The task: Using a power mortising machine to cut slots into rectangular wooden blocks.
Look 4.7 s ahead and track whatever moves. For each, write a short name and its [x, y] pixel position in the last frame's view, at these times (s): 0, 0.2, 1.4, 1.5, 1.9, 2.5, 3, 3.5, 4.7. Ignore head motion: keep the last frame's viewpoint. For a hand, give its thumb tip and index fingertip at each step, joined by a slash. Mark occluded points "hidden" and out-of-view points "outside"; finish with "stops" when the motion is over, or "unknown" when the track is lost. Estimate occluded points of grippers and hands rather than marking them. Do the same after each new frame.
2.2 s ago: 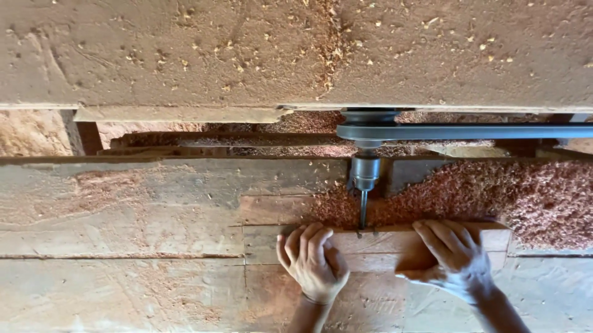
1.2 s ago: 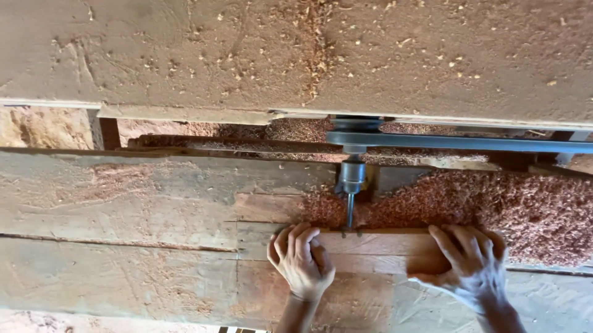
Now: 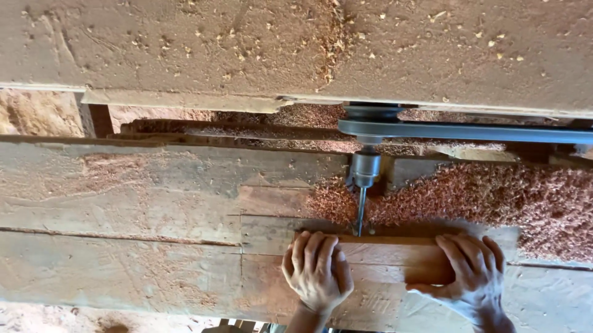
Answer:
right hand: [406, 283]/[442, 238] [408, 282]/[443, 235] [409, 279]/[441, 234] [409, 279]/[442, 235] [407, 280]/[444, 237] [413, 276]/[444, 231] [407, 270]/[440, 227] [407, 278]/[439, 233] [399, 277]/[436, 235]

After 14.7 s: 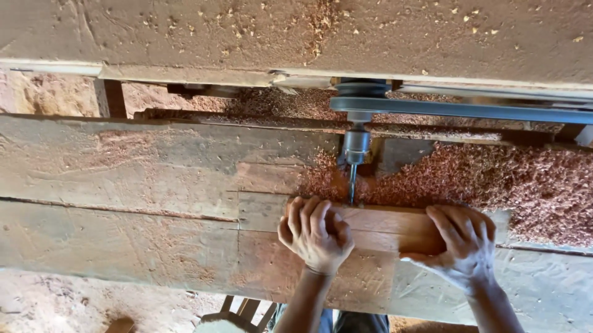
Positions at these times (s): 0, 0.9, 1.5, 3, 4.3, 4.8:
rectangular reddish wooden block: [384, 226] [379, 250] [378, 247] [379, 231] [380, 227] [380, 226]
left hand: [331, 214]/[327, 201] [337, 245]/[336, 233] [345, 247]/[321, 224] [336, 221]/[323, 207] [338, 216]/[326, 202] [338, 215]/[327, 200]
right hand: [401, 253]/[430, 209] [392, 276]/[417, 237] [388, 281]/[415, 235] [390, 261]/[418, 218] stops

